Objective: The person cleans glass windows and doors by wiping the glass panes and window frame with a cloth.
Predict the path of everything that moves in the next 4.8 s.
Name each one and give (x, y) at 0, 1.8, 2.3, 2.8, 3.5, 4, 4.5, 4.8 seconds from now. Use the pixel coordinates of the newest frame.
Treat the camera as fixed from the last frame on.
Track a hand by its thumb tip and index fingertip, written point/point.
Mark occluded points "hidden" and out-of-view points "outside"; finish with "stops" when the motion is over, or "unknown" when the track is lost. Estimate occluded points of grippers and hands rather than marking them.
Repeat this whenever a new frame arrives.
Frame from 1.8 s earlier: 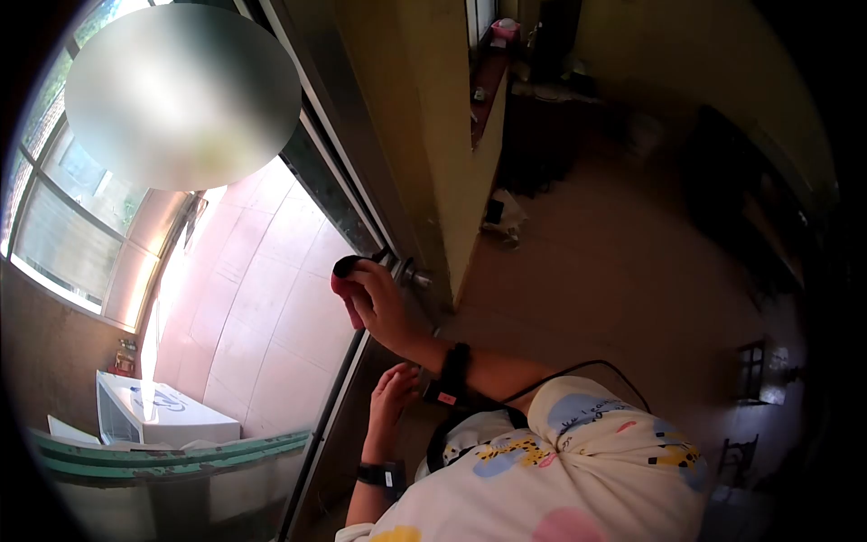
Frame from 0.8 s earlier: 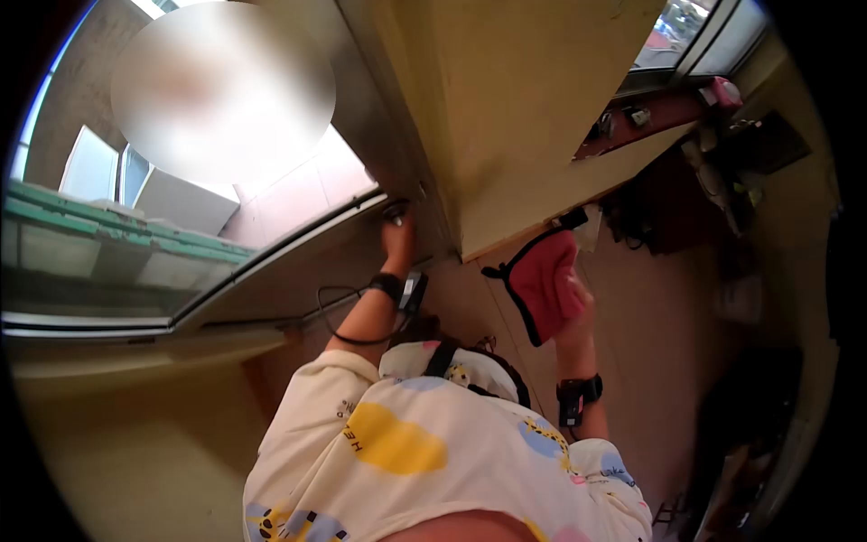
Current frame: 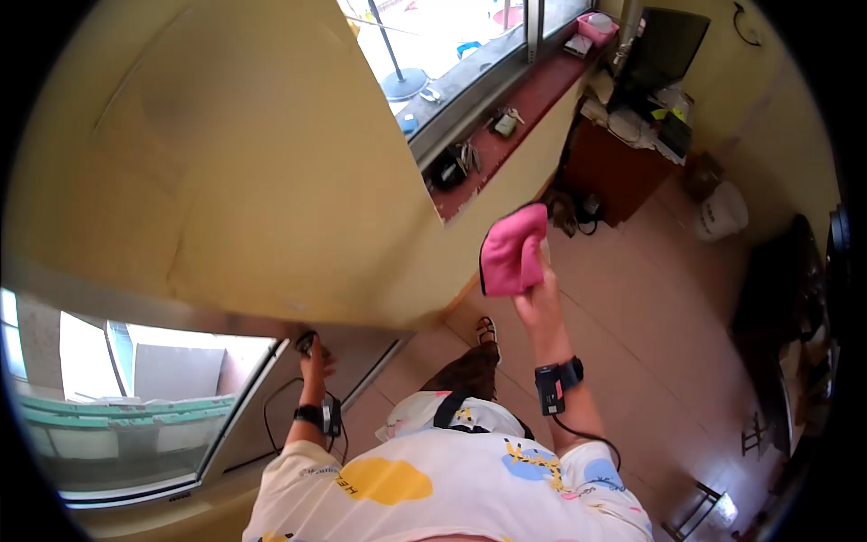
pink cloth with black trim: (513, 249) hidden hidden outside (514, 21) (435, 109) (475, 32) (447, 85)
metal door with glass pane: (183, 400) (118, 397) stops
left hand: (319, 346)/(319, 353) (484, 320)/(471, 318) (495, 276)/(484, 274) (505, 243)/(490, 241) (517, 245)/(499, 236) (512, 307)/(491, 302) (487, 347)/(470, 343) (489, 255)/(478, 245)

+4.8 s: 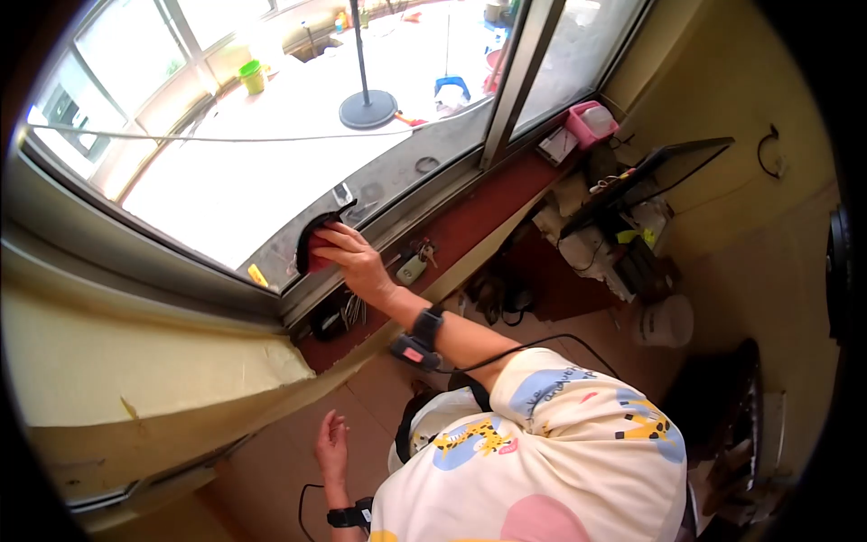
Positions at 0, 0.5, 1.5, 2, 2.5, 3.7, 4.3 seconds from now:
pink cloth with black trim: (320, 243) (548, 74) outside outside outside (591, 74) (567, 86)
left hand: (345, 425)/(338, 411) (499, 135)/(502, 97) unknown
right hand: (350, 255)/(330, 247) (542, 83)/(546, 70) outside outside outside (591, 69)/(591, 69) (576, 77)/(583, 74)

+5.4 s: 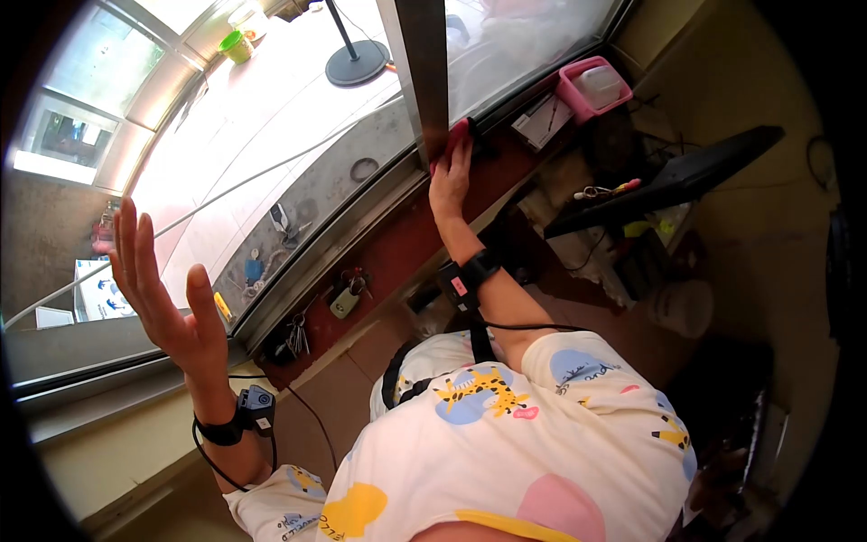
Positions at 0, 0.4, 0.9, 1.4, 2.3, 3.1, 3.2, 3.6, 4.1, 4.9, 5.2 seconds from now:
pink cloth with black trim: (455, 138) (469, 118) outside outside outside (400, 98) (401, 109) (404, 142) (434, 124) (345, 218) (353, 205)
left hand: (194, 266)/(155, 221) (308, 317)/(311, 299) (296, 283)/(313, 264) (345, 347)/(355, 333) (348, 422)/(356, 411) unknown
right hand: (442, 155)/(455, 131) (456, 138)/(469, 113) (404, 8)/outside outside unknown

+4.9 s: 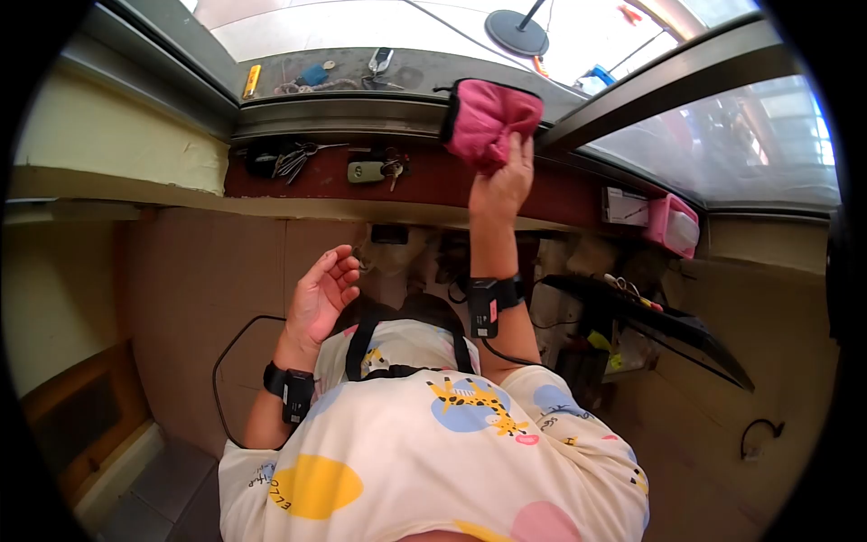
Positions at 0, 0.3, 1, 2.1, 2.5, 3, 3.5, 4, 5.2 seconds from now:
pink cloth with black trim: (492, 122) (488, 119) (484, 107) (221, 38) (266, 47) (310, 52) (504, 13) hidden (336, 11)
left hand: (329, 261)/(344, 254) (271, 292)/(282, 284) (209, 264)/(218, 255) (202, 299)/(208, 289) (206, 323)/(210, 314) (196, 326)/(200, 317) (178, 311)/(182, 299) (159, 271)/(164, 256) (171, 292)/(176, 280)
right hand: (541, 139)/(546, 125) (478, 110)/(502, 110) (487, 96)/(507, 99) (230, 70)/(205, 62) (289, 43)/(272, 35) (337, 80)/(312, 77) (448, 31)/outside unknown

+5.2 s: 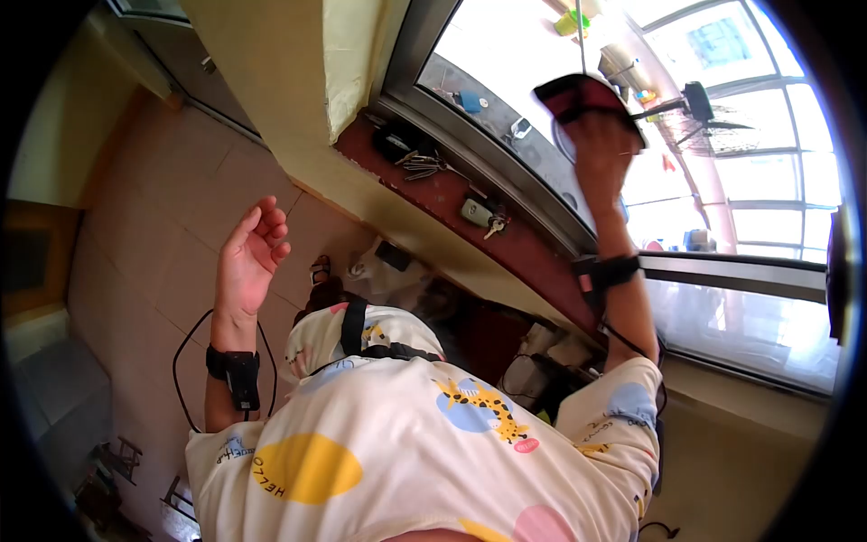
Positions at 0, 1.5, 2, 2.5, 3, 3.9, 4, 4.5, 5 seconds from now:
pink cloth with black trim: (588, 107) hidden (439, 26) (445, 19) (410, 92) (504, 186) (526, 203) (578, 270) (589, 288)
left hand: (253, 213)/(267, 202) (183, 264)/(192, 250) (188, 270)/(196, 258) (178, 287)/(185, 274) (184, 286)/(189, 272) (290, 215)/(300, 204) (313, 214)/(322, 206) (389, 231)/(399, 227) (416, 237)/(422, 233)

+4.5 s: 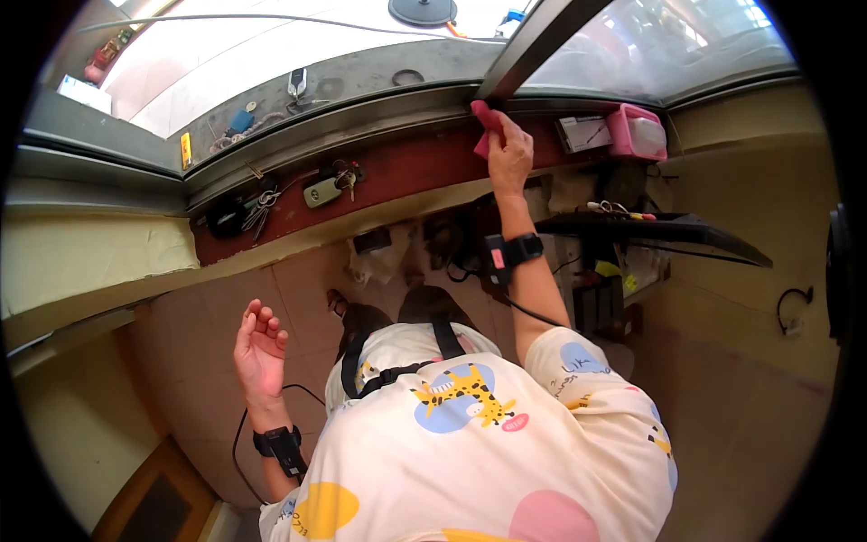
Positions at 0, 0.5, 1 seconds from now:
pink cloth with black trim: (486, 126) (527, 124) (483, 142)
left hand: (249, 317)/(255, 303) (265, 302)/(271, 288) (284, 291)/(291, 276)
right hand: (482, 134)/(485, 118) (525, 136)/(530, 118) (510, 148)/(505, 128)

